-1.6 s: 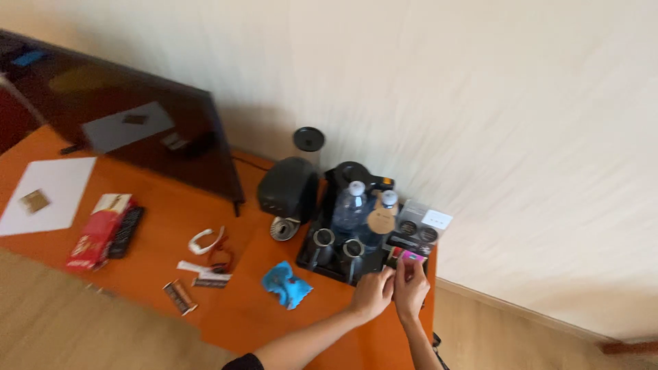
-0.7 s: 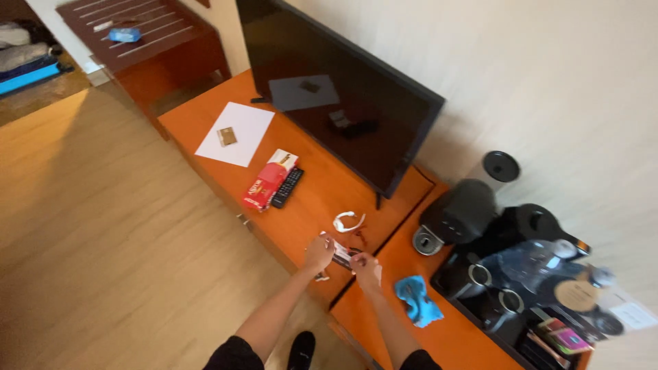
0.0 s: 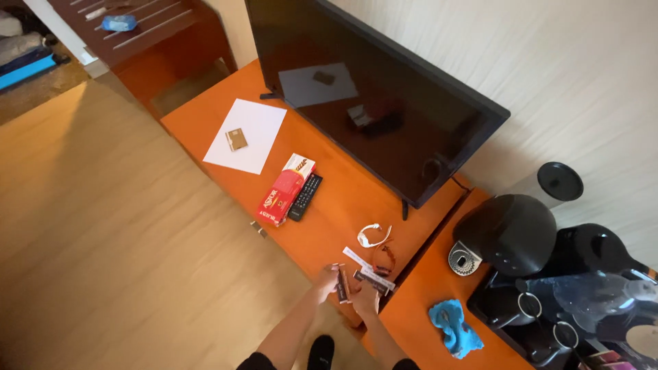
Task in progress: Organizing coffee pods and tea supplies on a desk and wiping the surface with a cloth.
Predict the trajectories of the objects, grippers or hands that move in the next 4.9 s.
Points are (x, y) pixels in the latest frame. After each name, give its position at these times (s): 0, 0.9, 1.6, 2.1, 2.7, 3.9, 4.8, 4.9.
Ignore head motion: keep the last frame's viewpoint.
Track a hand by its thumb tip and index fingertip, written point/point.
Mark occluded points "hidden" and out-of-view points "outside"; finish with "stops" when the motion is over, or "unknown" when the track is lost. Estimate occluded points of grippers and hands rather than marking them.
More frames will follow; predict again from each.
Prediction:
orange-brown stick sachet: (347, 283) (344, 275) (385, 253) (430, 283) (523, 346) outside outside outside
left hand: (341, 259)/(347, 264) (353, 264)/(355, 269) (373, 238)/(374, 242) (411, 277)/(414, 277) (503, 338)/(501, 337) outside outside outside
right hand: (346, 294)/(358, 289) (351, 287)/(360, 289) (400, 257)/(397, 259) (457, 285)/(456, 282) (551, 345)/(548, 343) outside outside outside

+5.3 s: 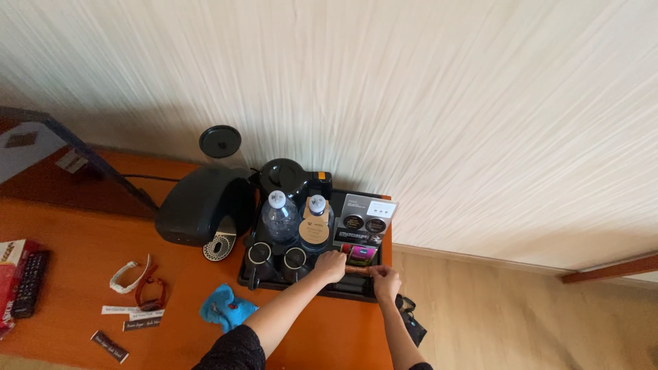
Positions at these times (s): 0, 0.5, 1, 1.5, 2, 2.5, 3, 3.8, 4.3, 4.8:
orange-brown stick sachet: (357, 269) (357, 269) (356, 268) (357, 269) (368, 262) stops
dark brown sugar sachet: (110, 345) (110, 345) (110, 345) (110, 345) (110, 345) (110, 345) (110, 345) (122, 325) (110, 317) (110, 298)
left hand: (339, 264)/(339, 265) (339, 271)/(338, 269) (336, 274)/(336, 274) (337, 274)/(337, 273) (309, 262)/(307, 263) (158, 288)/(160, 288) (121, 314)/(119, 315) (125, 312)/(123, 312) (125, 316)/(122, 317) (127, 293)/(130, 296)
right hand: (371, 267)/(373, 268) (369, 267)/(374, 270) (368, 268)/(373, 268) (372, 267)/(378, 267) (309, 259)/(310, 259) (172, 293)/(179, 291) (157, 310)/(158, 309) (135, 332)/(141, 316) (137, 320)/(144, 317) (138, 296)/(144, 296)

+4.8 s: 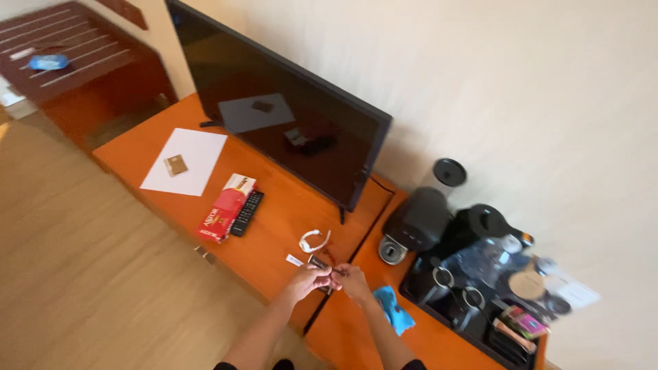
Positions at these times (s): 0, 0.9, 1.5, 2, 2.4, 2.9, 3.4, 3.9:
dark brown sugar sachet: (324, 266) (453, 315) (548, 358) outside outside (536, 369) (528, 369) outside
left hand: (330, 267)/(329, 270) (436, 295)/(438, 308) (521, 337)/(517, 340) (538, 354)/(531, 352) (526, 344)/(523, 347) (516, 341)/(512, 345) (511, 341)/(507, 345) (526, 348)/(523, 351)
right hand: (331, 273)/(331, 274) (460, 316)/(459, 321) (561, 363)/(555, 362) outside outside outside outside outside

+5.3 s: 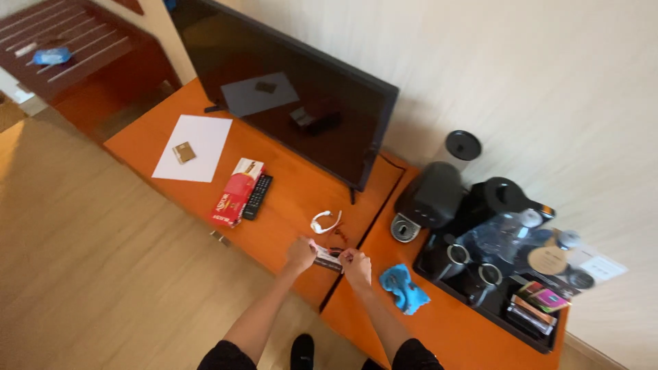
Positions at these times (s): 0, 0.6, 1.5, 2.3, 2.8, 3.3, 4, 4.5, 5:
dark brown sugar sachet: (328, 264) (328, 263) (330, 257) (419, 267) (533, 317) (555, 326) (525, 322) (526, 323) (537, 326)
left hand: (314, 245)/(312, 246) (315, 257)/(319, 253) (321, 250)/(323, 248) (402, 256)/(403, 253) (518, 308)/(518, 307) (534, 305)/(532, 307) (514, 299)/(510, 301) (515, 298)/(511, 300) (526, 295)/(523, 297)
right hand: (340, 256)/(342, 255) (337, 265)/(341, 257) (340, 263)/(341, 260) (438, 274)/(444, 273) (555, 330)/(560, 329) (579, 339)/(579, 339) (546, 329)/(548, 333) (545, 331)/(549, 336) (564, 331)/(566, 335)

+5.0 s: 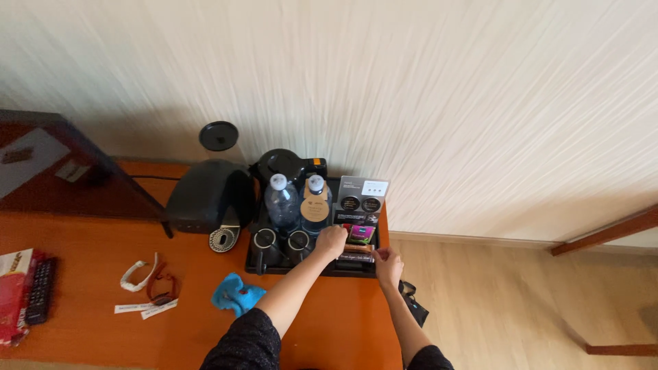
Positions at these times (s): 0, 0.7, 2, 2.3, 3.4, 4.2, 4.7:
dark brown sugar sachet: (357, 257) (342, 268) stops
white sugar sachet: (159, 308) (159, 308) (164, 317) (166, 317) (267, 294) (344, 285) (342, 278)
left hand: (339, 237)/(339, 239) (220, 277)/(216, 278) (143, 322)/(142, 315) (146, 320)/(143, 322) (252, 298)/(255, 299) (327, 284)/(327, 285) (325, 274)/(324, 275)
right hand: (373, 250)/(377, 252) (236, 264)/(240, 262) (167, 306)/(171, 302) (167, 309)/(169, 306) (279, 296)/(278, 299) (360, 288)/(364, 288) (357, 277)/(362, 278)

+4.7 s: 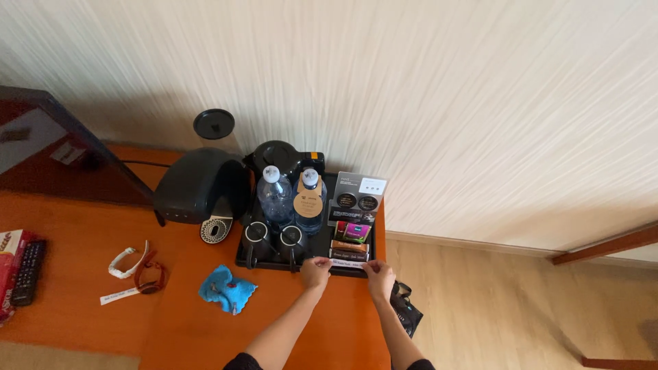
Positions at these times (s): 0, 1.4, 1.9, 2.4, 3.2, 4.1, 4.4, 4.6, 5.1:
white sugar sachet: (119, 295) (119, 295) (119, 295) (119, 295) (119, 295) (126, 292) (116, 306) (122, 303) (171, 278)
left hand: (332, 258)/(331, 259) (329, 264)/(330, 267) (331, 269)/(328, 269) (290, 297)/(290, 298) (92, 305)/(97, 305) (116, 297)/(118, 287) (113, 296)/(111, 292) (113, 297)/(116, 294) (152, 277)/(155, 278)
right hand: (364, 263)/(369, 264) (366, 264)/(370, 267) (367, 271)/(372, 272) (295, 304)/(297, 302) (127, 303)/(135, 300) (149, 295)/(152, 298) (133, 306)/(139, 305) (132, 302)/(136, 298) (185, 271)/(188, 277)

